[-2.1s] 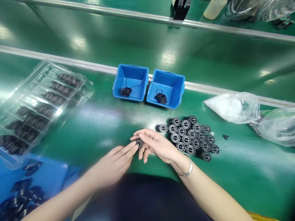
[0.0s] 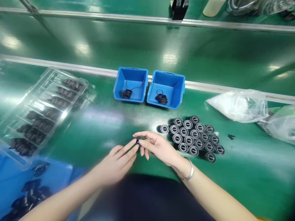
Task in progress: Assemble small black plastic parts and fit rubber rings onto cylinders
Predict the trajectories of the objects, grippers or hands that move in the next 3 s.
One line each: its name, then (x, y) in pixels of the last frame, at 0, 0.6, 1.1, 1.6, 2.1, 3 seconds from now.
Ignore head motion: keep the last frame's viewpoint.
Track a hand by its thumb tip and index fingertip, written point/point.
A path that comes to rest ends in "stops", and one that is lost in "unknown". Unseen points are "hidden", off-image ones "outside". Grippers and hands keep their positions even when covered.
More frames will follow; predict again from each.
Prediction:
black plastic cylinder: (139, 141) (135, 139) (110, 115) stops
black plastic cylinder: (164, 129) (164, 129) (161, 130) (148, 137) (134, 140) (134, 140)
bunch of black rubber rings: hidden hidden hidden (118, 146) (126, 153) (121, 153)
left hand: (129, 163)/(137, 156) (126, 158)/(133, 152) (108, 133)/(115, 129) (118, 145)/(123, 142) (127, 152)/(134, 148) (120, 150)/(126, 147)
right hand: (140, 142)/(134, 137) (141, 138)/(135, 133) (162, 146)/(160, 130) (147, 146)/(143, 135) (133, 150)/(135, 154) (138, 136)/(142, 143)

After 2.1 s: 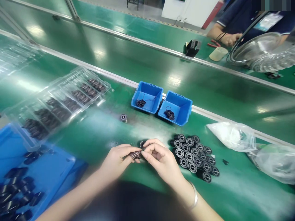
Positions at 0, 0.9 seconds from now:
left hand: (136, 154)/(143, 152) (130, 152)/(136, 150)
right hand: (145, 153)/(145, 157) (147, 142)/(150, 149)

